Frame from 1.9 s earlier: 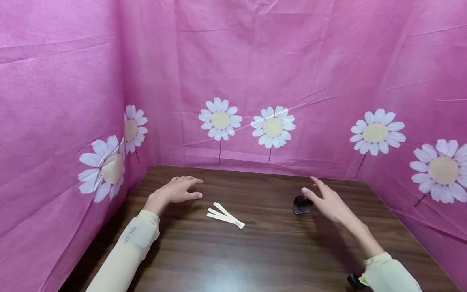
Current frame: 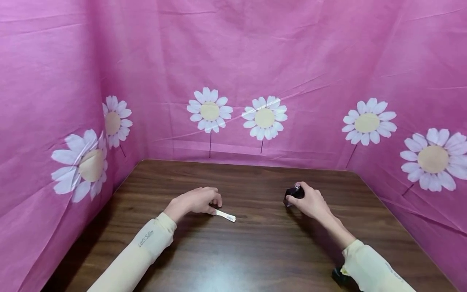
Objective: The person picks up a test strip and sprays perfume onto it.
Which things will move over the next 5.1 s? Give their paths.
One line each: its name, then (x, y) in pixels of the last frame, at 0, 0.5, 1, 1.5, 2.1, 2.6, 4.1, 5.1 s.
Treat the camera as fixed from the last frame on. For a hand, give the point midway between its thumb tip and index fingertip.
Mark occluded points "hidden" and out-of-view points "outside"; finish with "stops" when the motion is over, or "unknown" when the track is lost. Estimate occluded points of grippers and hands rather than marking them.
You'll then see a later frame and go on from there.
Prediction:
dark glass perfume bottle: (294, 194) (294, 197) (293, 189) (287, 179) (277, 179) (271, 176) (266, 183) (266, 183)
white paper test strip: (223, 214) (222, 213) (219, 211) (223, 194) (233, 175) (241, 170) (247, 178) (245, 175)
left hand: (221, 215) (220, 215) (218, 210) (220, 196) (230, 177) (238, 172) (245, 181) (243, 179)
right hand: (297, 193) (298, 193) (297, 184) (295, 169) (284, 167) (274, 164) (263, 178) (263, 177)

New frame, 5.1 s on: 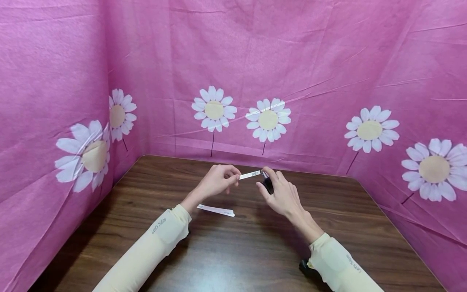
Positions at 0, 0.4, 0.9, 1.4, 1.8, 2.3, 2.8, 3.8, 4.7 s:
left hand: (245, 178) (245, 179) (246, 180) (246, 180) (247, 177) (247, 173) (247, 168) (236, 169) (239, 170)
right hand: (265, 178) (265, 178) (265, 179) (265, 178) (268, 177) (273, 174) stops

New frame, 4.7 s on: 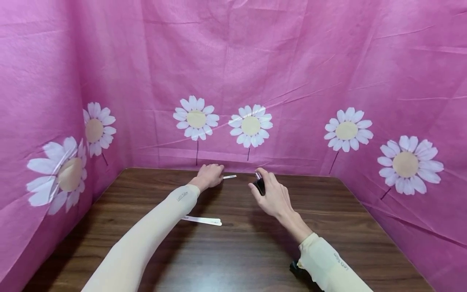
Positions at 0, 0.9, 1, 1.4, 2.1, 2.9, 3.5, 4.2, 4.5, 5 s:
left hand: (225, 176) (225, 195) (226, 199) (222, 210) (210, 224) (197, 225) (197, 224) (198, 223) (198, 220) (205, 217)

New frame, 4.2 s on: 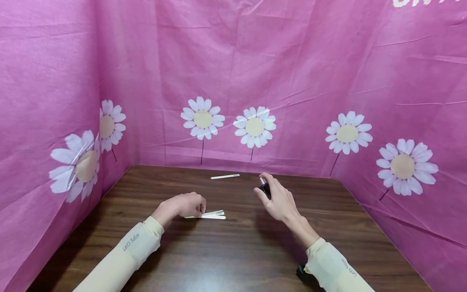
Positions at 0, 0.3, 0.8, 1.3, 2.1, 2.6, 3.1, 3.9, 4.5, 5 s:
dark glass perfume bottle: (265, 189) (264, 188) (264, 189) (261, 191) (248, 202) stops
white paper test strip: (209, 214) (208, 211) (213, 209) (216, 204) (227, 203) stops
left hand: (204, 218) (204, 214) (211, 212) (218, 207) (225, 207) (225, 207) unknown
right hand: (263, 183) (262, 184) (262, 184) (258, 186) (245, 198) stops

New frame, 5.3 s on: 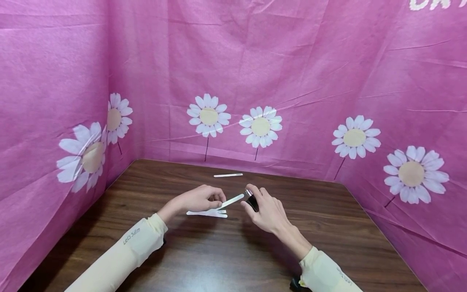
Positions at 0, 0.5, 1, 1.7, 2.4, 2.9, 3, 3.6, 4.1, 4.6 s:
dark glass perfume bottle: (252, 201) (255, 199) (258, 198) stops
white paper test strip: (228, 203) (229, 197) (233, 187) (235, 178) stops
left hand: (226, 206) (228, 200) (232, 189) (232, 180) (230, 181) (231, 181) (231, 181) (230, 181) (232, 186) (229, 195)
right hand: (249, 197) (252, 195) (255, 193) stops

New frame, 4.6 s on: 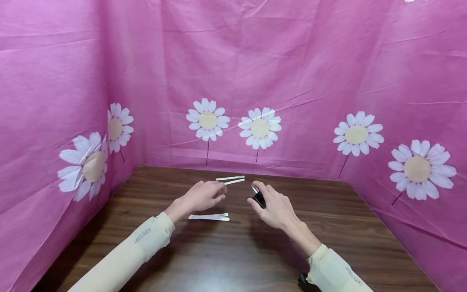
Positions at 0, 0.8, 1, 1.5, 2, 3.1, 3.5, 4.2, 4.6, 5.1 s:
white paper test strip: hidden hidden hidden (213, 217) (213, 218) (213, 210) (220, 202) (229, 196) stops
left hand: (229, 197) (215, 216) (211, 219) (209, 221) (207, 221) (215, 214) (222, 206) (229, 202) stops

